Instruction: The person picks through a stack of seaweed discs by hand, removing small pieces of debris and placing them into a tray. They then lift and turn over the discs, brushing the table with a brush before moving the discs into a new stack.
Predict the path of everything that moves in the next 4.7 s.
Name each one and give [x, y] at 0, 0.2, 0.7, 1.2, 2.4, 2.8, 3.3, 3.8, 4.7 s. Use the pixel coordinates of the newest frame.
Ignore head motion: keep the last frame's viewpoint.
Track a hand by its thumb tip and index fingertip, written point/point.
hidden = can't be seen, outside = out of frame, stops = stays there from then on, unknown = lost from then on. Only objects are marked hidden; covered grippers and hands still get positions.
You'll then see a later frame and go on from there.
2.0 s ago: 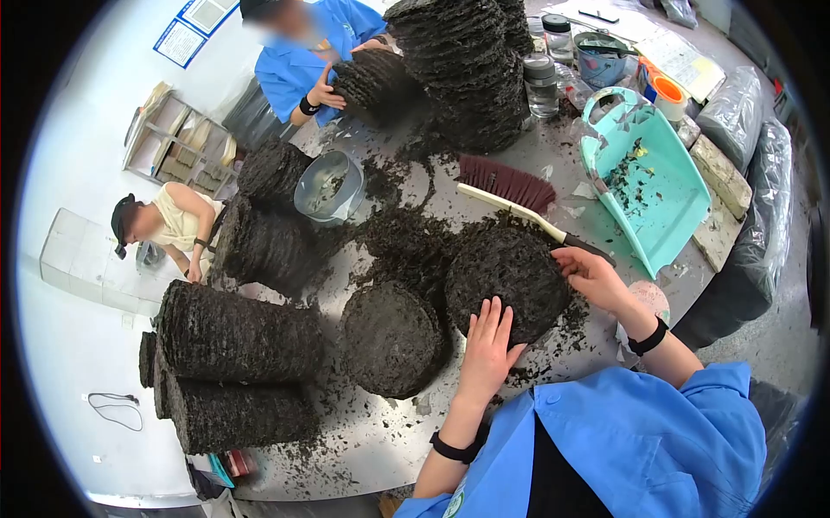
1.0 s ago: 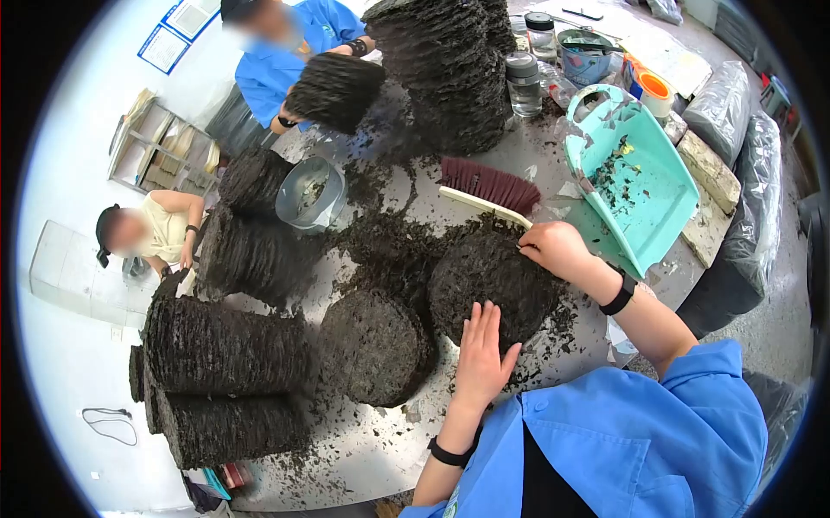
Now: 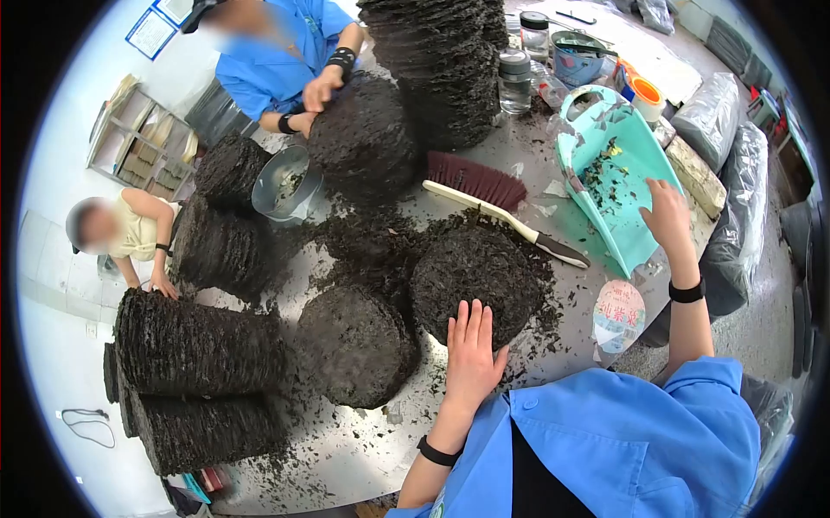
round dark seaweed disc: [476, 285] [476, 285] [476, 285] [473, 285] [397, 243] [334, 304] [337, 349] [337, 349] hidden
round dark seaweed disc: hidden hidden hidden hidden [481, 281] [483, 278] [454, 277] [440, 291] [378, 326]
left hand: [504, 348]/[486, 307] [504, 348]/[487, 307] [503, 349]/[488, 308] [498, 348]/[471, 305] [370, 312]/[355, 290] [296, 362]/[296, 342] [484, 334]/[466, 305] [460, 344]/[451, 326] [388, 377]/[376, 355]
right hand: [631, 210]/[630, 200] [557, 284]/[554, 278] [518, 297]/[520, 292] [619, 224]/[611, 210] [523, 287]/[529, 245] [530, 282]/[524, 249] [503, 308]/[497, 279] [496, 320]/[493, 314] [575, 244]/[562, 221]

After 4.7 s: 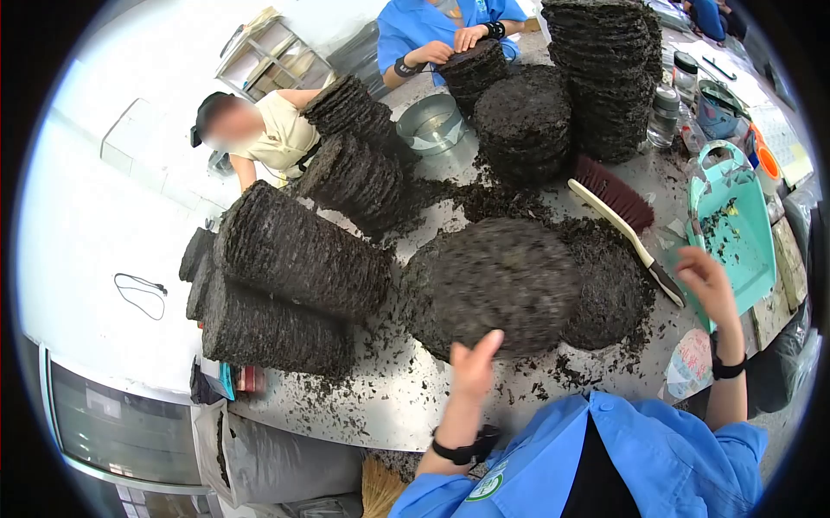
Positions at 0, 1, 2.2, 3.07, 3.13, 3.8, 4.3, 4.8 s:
round dark seaweed disc: [503, 287] [449, 289] stops
round dark seaweed disc: [600, 287] [600, 287] [600, 287] [600, 287] [600, 287] [600, 287] [593, 285] [522, 245]
left hand: [497, 334]/[491, 312] [491, 324]/[468, 288] [489, 325]/[466, 290] [473, 347]/[474, 315] [502, 357]/[504, 324] [589, 357]/[594, 312] [578, 341]/[595, 310] [476, 288]/[481, 277]
right hand: [683, 278]/[678, 254] [445, 250]/[445, 247] [443, 238]/[443, 235] [739, 254]/[742, 243] [729, 260]/[733, 251] [599, 254]/[603, 250] [760, 256]/[759, 232] [699, 263]/[703, 262]

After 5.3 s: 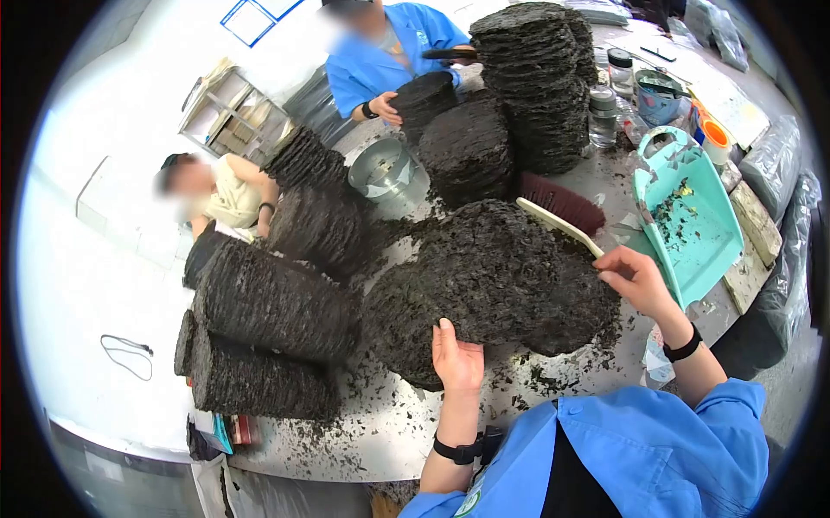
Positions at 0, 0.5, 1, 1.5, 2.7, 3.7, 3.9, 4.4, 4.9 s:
round dark seaweed disc: [488, 271] [433, 293] [411, 319] stops
round dark seaweed disc: [567, 302] [567, 302] [567, 302] [568, 294] [525, 293] [537, 276] [536, 279] [519, 261] [558, 277]
left hand: [440, 321]/[445, 308] [387, 339]/[392, 323] [568, 364]/[550, 312] [549, 357]/[555, 320] [509, 347]/[509, 329] [514, 340]/[510, 315] [513, 345]/[510, 320] [513, 328]/[513, 306] [507, 336]/[483, 306]
right hand: [604, 276]/[602, 267] [577, 273]/[579, 269] [611, 303]/[612, 297] [594, 281]/[596, 272] [554, 332]/[552, 325] [558, 321]/[557, 315] [558, 326]/[554, 320] [689, 224]/[683, 215] [610, 291]/[604, 263]

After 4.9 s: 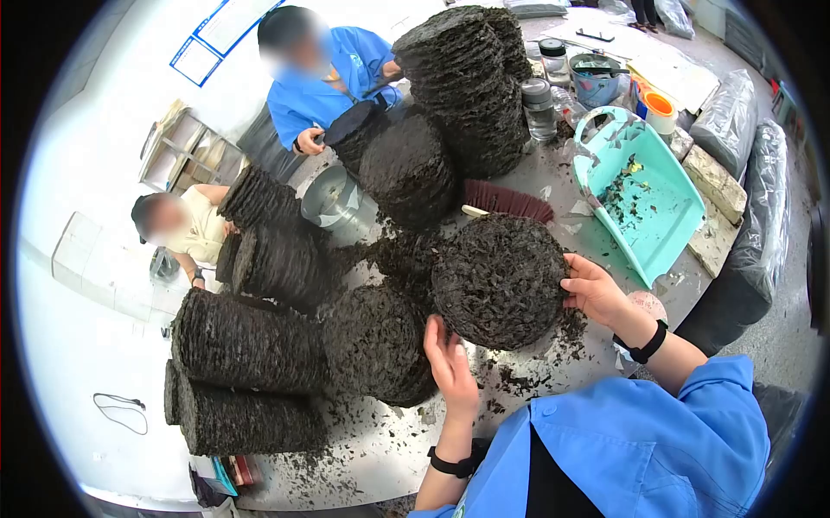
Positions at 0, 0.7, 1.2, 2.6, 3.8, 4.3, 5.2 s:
short stack of seaweed discs: [384, 344] [384, 344] [384, 344] [453, 307] [449, 331] [391, 199] [369, 121]
left hand: [462, 345]/[434, 319] [461, 340]/[472, 316] [492, 351]/[487, 329] [428, 356]/[402, 332] [420, 380]/[416, 363] [381, 395]/[343, 376] [330, 435]/[319, 446]
right hand: [563, 283]/[553, 257] [553, 300]/[546, 274] [538, 312]/[530, 288] [496, 329]/[501, 276] [493, 373]/[492, 298] [465, 179]/[423, 193] [439, 227]/[442, 225]

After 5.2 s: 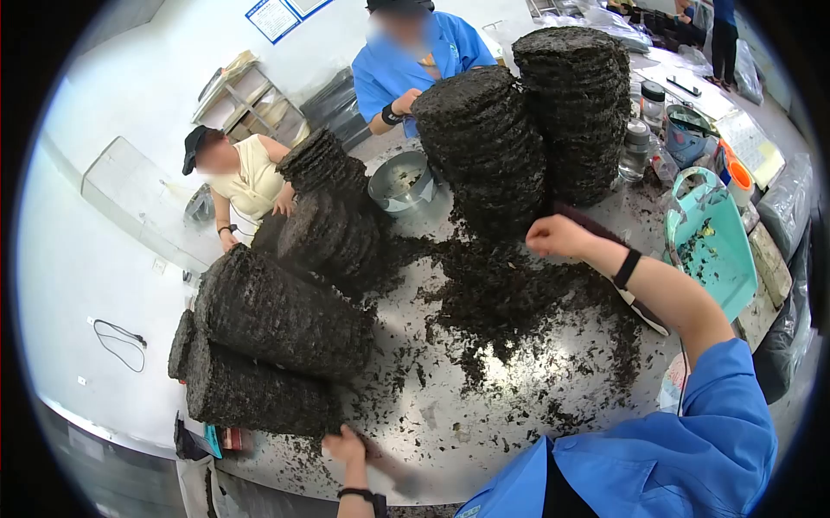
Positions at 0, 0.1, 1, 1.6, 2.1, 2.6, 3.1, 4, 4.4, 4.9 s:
tall stack of seaweed discs: [261, 392] [261, 392] [261, 392] [261, 392] [267, 380] [285, 382] [313, 373] [383, 301] [375, 315] [371, 314]
left hand: [345, 427]/[328, 435] [374, 392]/[354, 399] [336, 454]/[321, 460] [263, 436]/[269, 432] [262, 431]/[276, 421] [274, 420]/[281, 411] [298, 407]/[308, 396] [308, 389]/[274, 369] [395, 338]/[320, 316] [376, 363]/[321, 328]
right hand: [528, 245]/[529, 244] [516, 259]/[519, 255] [554, 289]/[557, 291] [703, 247]/[702, 223] [648, 298]/[639, 283] [577, 352]/[567, 342] [467, 425]/[445, 396] [471, 393]/[466, 345] [459, 366]/[453, 353] [409, 339]/[410, 332]

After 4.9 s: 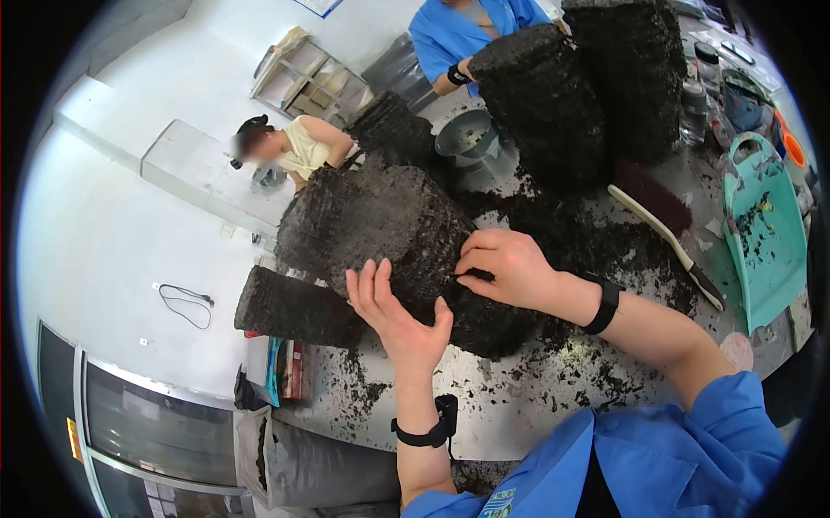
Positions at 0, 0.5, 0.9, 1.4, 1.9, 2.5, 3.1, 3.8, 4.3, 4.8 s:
right hand: [466, 280]/[467, 273] [473, 280]/[478, 275] [460, 273]/[465, 268] [471, 276]/[477, 270] [455, 276]/[455, 270] [452, 277]/[454, 276] [448, 282]/[450, 280] [448, 282]/[451, 280] [465, 278]/[468, 272] [469, 278]/[472, 275]

